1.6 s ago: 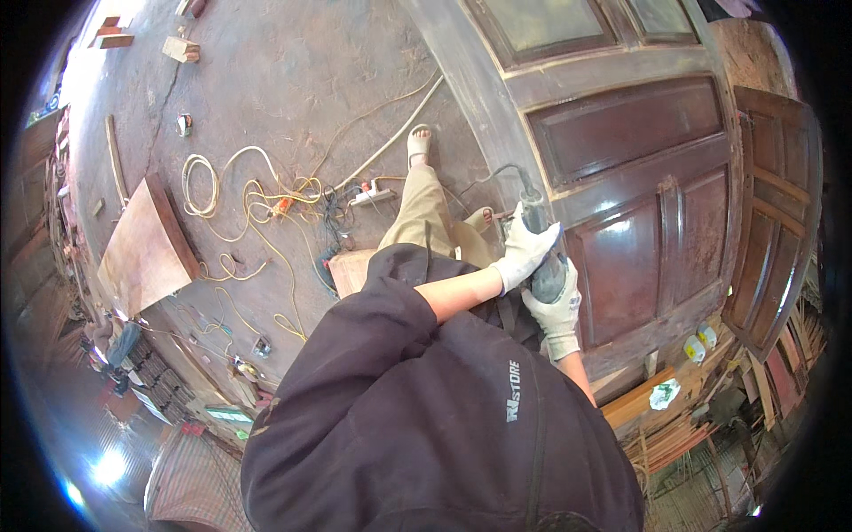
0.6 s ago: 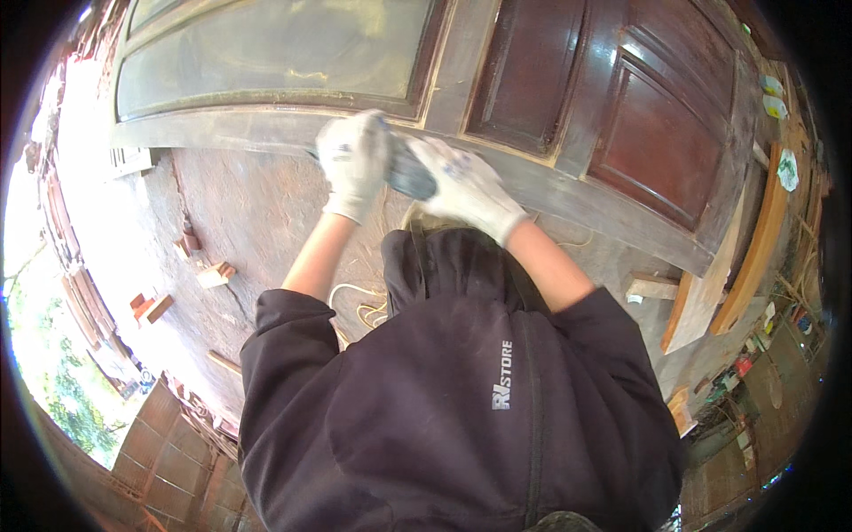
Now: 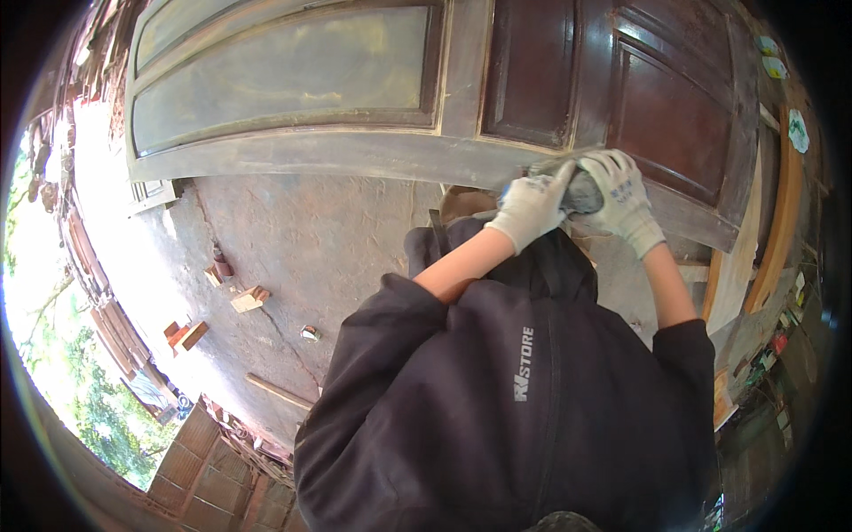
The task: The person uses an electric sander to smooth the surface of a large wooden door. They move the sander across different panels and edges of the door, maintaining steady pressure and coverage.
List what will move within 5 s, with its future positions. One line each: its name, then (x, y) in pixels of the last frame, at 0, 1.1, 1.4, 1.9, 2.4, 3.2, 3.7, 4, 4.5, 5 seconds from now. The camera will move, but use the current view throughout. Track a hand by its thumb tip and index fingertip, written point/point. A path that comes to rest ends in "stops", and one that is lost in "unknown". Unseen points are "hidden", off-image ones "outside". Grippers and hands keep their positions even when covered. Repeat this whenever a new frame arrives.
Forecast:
gray-blue corded electric sander: (570, 189) (445, 120) (457, 117) (422, 168) (470, 19) (444, 72) (440, 121) (454, 134) (479, 26) (445, 145)
left hand: (562, 212)/(567, 161) (435, 155)/(418, 139) (442, 163)/(433, 147) (413, 213)/(395, 180) (469, 43)/(447, 22) (431, 109)/(415, 91) (432, 166)/(422, 143) (437, 189)/(429, 173) (477, 48)/(450, 22) (431, 200)/(423, 178)
right hand: (579, 211)/(582, 161) (409, 145)/(413, 139) (429, 136)/(431, 129) (389, 188)/(393, 181) outside (408, 68)/(410, 65) (407, 143)/(408, 134) (419, 159)/(423, 150) outside/(464, 0) (413, 170)/(417, 163)

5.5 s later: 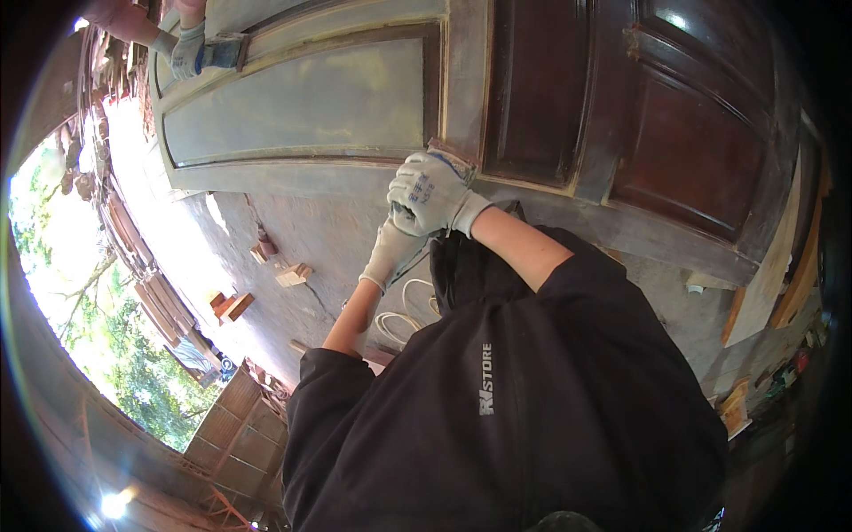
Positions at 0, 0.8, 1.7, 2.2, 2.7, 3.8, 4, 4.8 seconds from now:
gray-blue corded electric sander: (437, 189) (437, 188) (455, 28) (448, 28) (432, 163) (430, 96) (442, 150) (454, 99)
left hand: (424, 219)/(423, 194) (431, 226)/(423, 206) (449, 60)/(432, 31) (447, 60)/(425, 35) (430, 205)/(408, 177) (433, 124)/(414, 102) (445, 192)/(425, 173) (440, 135)/(423, 114)
right hand: (398, 213)/(399, 204) (403, 220)/(408, 206) (408, 17)/(408, 12) (407, 18)/(407, 14) (394, 188)/(397, 181) (390, 100)/(393, 94) (410, 183)/(409, 176) (409, 107)/(415, 100)

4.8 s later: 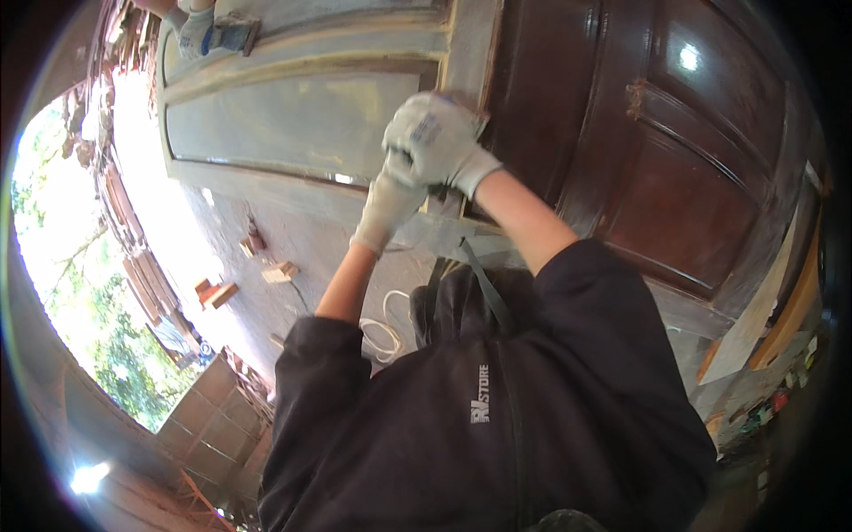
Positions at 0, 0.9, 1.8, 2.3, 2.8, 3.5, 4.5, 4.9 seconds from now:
gray-blue corded electric sander: (439, 146) (430, 220) (402, 260) (526, 285) (665, 318) (542, 303) (523, 297) (482, 263)
left hand: (423, 178)/(410, 154) (425, 250)/(404, 214) (383, 268)/(378, 237) (514, 288)/(525, 248) (656, 315)/(669, 296) (512, 297)/(550, 263) (503, 292)/(531, 258) (467, 280)/(455, 242)
right hand: (391, 157)/(398, 149) (399, 242)/(399, 234) (375, 287)/(374, 263) (514, 312)/(544, 287) (658, 324)/(691, 321) (528, 326)/(571, 316) (506, 318)/(545, 303) (462, 295)/(489, 266)

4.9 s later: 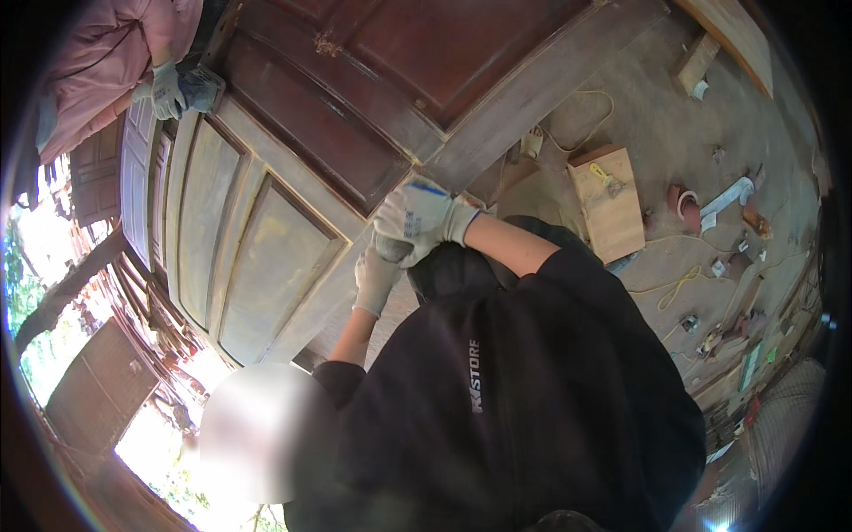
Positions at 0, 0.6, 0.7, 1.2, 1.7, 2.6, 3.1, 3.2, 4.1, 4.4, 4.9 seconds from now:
gray-blue corded electric sander: (402, 229) (573, 33) (584, 26) (492, 106) (395, 79) (403, 109) (419, 118) (404, 106) (393, 97) (437, 138) (417, 226)
left hand: (417, 252)/(388, 239) (569, 48)/(542, 28) (578, 45)/(551, 23) (542, 147)/(484, 139) (433, 138)/(407, 125) (371, 71)/(378, 66) (386, 75)/(391, 70) (377, 70)/(383, 65) (361, 58)/(362, 51) (401, 101)/(402, 97) (383, 228)/(386, 225)
right hand: (404, 262)/(390, 225) (586, 42)/outside (595, 36)/outside (480, 116)/(485, 54) (407, 111)/(421, 69) (428, 147)/(437, 114) (437, 149)/(444, 114) (435, 143)/(440, 108) (415, 132)/(419, 94) (466, 162)/(459, 114) (456, 232)/(422, 191)

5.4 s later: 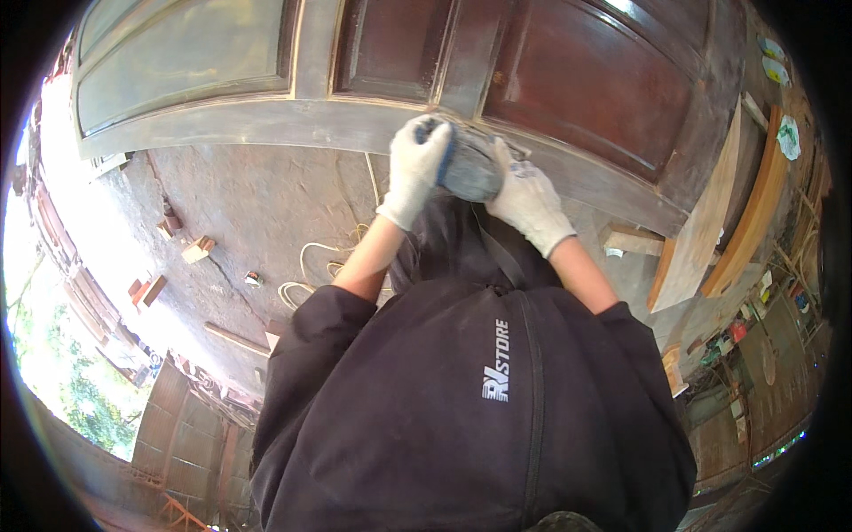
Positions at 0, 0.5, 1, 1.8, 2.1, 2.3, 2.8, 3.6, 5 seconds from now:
gray-blue corded electric sander: (469, 162) (444, 160) (502, 168) (279, 130) (426, 132) (548, 174) (567, 181) (394, 119) (243, 112)
left hand: (450, 125)/(448, 127) (414, 126)/(412, 124) (479, 133)/(471, 128) (223, 111)/(222, 107) (367, 98)/(366, 80) (557, 168)/(555, 135) (598, 200)/(591, 164) (356, 106)/(354, 86) (177, 109)/(174, 109)
right hand: (501, 198)/(506, 140) (475, 189)/(477, 133) (508, 201)/(520, 148) (248, 140)/(240, 115) (392, 154)/(390, 107) (512, 181)/(519, 145) (555, 201)/(555, 170) (356, 136)/(353, 103) (186, 152)/(178, 127)

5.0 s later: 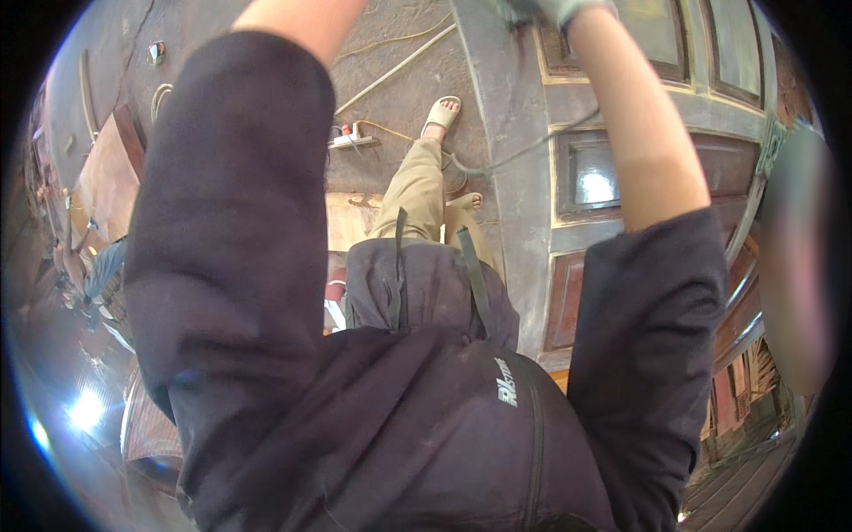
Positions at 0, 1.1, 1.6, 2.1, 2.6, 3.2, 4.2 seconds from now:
gray-blue corded electric sander: (519, 8) (532, 339) (545, 259) (507, 33) (550, 197) (533, 311) (514, 236)
left hand: outside (553, 357)/(556, 336) (570, 308)/(586, 256) outside (601, 176)/(573, 154) (563, 296)/(554, 287) (547, 170)/(535, 158)
right hand: outside (522, 345)/(555, 332) (535, 270)/(564, 243) outside (523, 197)/(573, 166) (505, 311)/(548, 294) (501, 235)/(547, 217)

